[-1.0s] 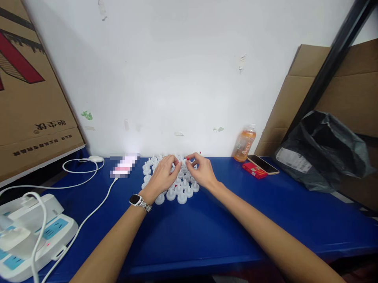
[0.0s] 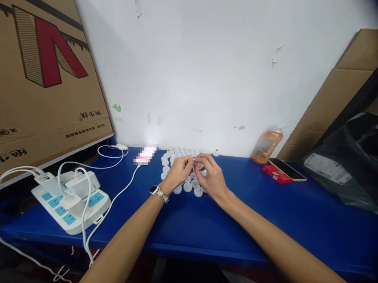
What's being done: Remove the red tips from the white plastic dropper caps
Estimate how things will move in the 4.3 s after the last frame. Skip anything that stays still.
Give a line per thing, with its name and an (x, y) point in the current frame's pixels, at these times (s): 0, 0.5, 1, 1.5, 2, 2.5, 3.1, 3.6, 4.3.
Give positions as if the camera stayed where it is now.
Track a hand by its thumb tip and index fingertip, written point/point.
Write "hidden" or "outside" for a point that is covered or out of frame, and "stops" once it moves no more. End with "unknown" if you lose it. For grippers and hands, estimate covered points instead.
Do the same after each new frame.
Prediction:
white dropper cap with red tip: (216, 153) (216, 153) (216, 153) (216, 153) (216, 153) (216, 153) (216, 150) (201, 160) hidden
left hand: (194, 157)/(190, 169) (183, 152)/(180, 163) (173, 158)/(175, 163) (168, 165)/(168, 167) (165, 167)/(165, 170) (173, 156)/(172, 155) (207, 150)/(205, 155) (199, 163)/(198, 167) (188, 163)/(188, 166)
right hand: (198, 167)/(192, 163) (209, 160)/(206, 158) (201, 164)/(200, 165) (174, 160)/(173, 162) (169, 166)/(167, 166) (208, 158)/(206, 157) (216, 149)/(216, 149) (201, 166)/(199, 159) (204, 162)/(203, 161)

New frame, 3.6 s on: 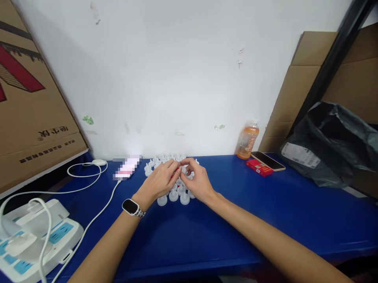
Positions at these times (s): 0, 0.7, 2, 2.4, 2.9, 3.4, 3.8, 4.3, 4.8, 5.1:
left hand: (180, 170)/(180, 174) (170, 172)/(171, 174) (147, 173)/(149, 172) (153, 171)/(154, 173) (173, 184)/(173, 185) (170, 184)/(168, 186) (169, 185)/(168, 186) (171, 186)/(170, 187) (168, 182)/(169, 174) (171, 197)/(169, 176)
right hand: (182, 172)/(179, 165) (186, 168)/(185, 167) (156, 173)/(154, 175) (161, 172)/(161, 173) (182, 184)/(180, 186) (178, 189)/(179, 189) (175, 188)/(176, 187) (179, 177)/(179, 176) (181, 186)/(181, 173) (178, 186)/(177, 174)

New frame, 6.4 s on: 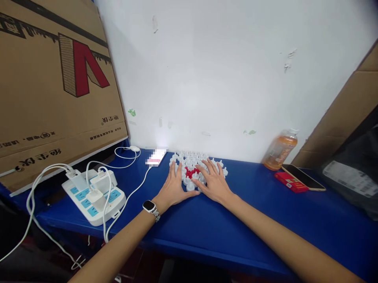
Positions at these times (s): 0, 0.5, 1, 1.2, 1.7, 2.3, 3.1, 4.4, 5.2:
left hand: (198, 194)/(181, 163) (198, 195)/(184, 162) (189, 163)/(188, 164) (192, 179)/(188, 176) (192, 185)/(190, 185) (192, 186)/(190, 185) (202, 185)/(197, 187) (196, 188)/(190, 194) (198, 195)/(193, 187)
right hand: (195, 180)/(196, 167) (202, 178)/(201, 169) (209, 179)/(207, 179) (205, 173)/(203, 175) (192, 171)/(193, 172) (191, 167)/(191, 168) (200, 178)/(201, 179) (194, 185)/(192, 188) (198, 182)/(201, 186)

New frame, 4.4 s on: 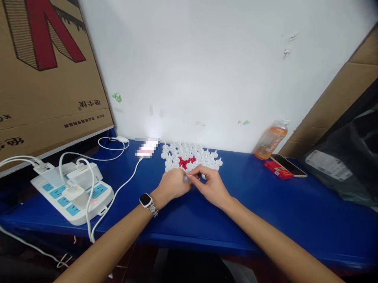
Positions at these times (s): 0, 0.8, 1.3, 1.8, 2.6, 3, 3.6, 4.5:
white plastic dropper cap: hidden hidden hidden (179, 178) (182, 167) (180, 171) (178, 170) (164, 170)
left hand: (190, 180)/(184, 186) (193, 186)/(188, 178) (184, 168)/(184, 166) (184, 177)/(181, 176) (184, 161)/(186, 167) (189, 171)/(187, 167) (189, 173)/(188, 163) (170, 167)/(167, 168)
right hand: (189, 176)/(188, 179) (194, 173)/(197, 177) (190, 173)/(190, 173) (188, 166)/(188, 166) (193, 158)/(193, 160) (186, 162)/(187, 166) (181, 164)/(186, 169) (179, 168)/(179, 169)

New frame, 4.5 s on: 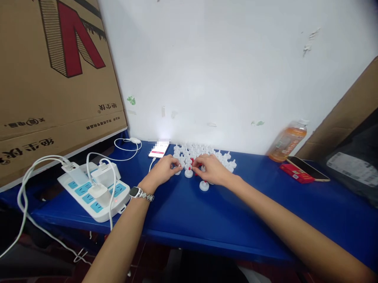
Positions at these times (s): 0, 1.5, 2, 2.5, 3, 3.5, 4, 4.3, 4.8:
white plastic dropper cap: (189, 173) (198, 173) (198, 171) (184, 173) hidden hidden hidden hidden hidden
white plastic dropper cap: hidden hidden hidden (199, 174) (194, 169) (189, 164) (196, 166) (192, 170) (187, 170)
left hand: (183, 168)/(180, 169) (206, 177)/(204, 162) (206, 172)/(201, 151) (189, 168)/(188, 170) (180, 163)/(180, 166) (186, 167)/(183, 169) (197, 173)/(199, 168) (196, 174)/(194, 177) (189, 175)/(189, 175)
right hand: (193, 168)/(193, 169) (201, 164)/(203, 168) (199, 162)/(202, 168) (197, 170)/(197, 172) (183, 168)/(181, 166) (191, 161)/(189, 164) (197, 162)/(196, 164) (201, 160)/(197, 159) (197, 168)/(197, 169)

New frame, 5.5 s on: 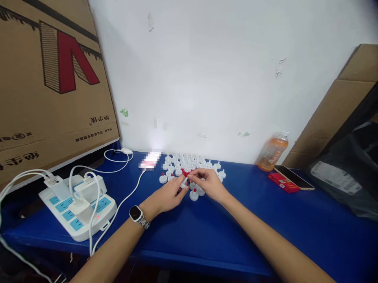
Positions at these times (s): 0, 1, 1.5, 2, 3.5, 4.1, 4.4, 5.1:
white plastic dropper cap: (184, 182) (170, 180) (167, 181) hidden hidden hidden hidden hidden
white plastic dropper cap: hidden (176, 176) (176, 176) (176, 179) (173, 184) (183, 183) (182, 183) (176, 179)
small red tip: hidden (181, 187) (181, 187) (181, 187) (182, 188) (184, 174) (183, 175) hidden
left hand: (189, 188)/(189, 185) (173, 174)/(174, 176) (168, 174)/(169, 176) (180, 180)/(179, 182) (176, 187)/(174, 189) (190, 186)/(189, 183) (189, 183)/(189, 182) (181, 183)/(180, 180)
right hand: (188, 176)/(187, 178) (180, 173)/(181, 174) (177, 173)/(177, 173) (193, 176)/(193, 178) (186, 188)/(184, 189) (184, 174)/(187, 177) (184, 175)/(187, 180) (186, 180)/(184, 180)

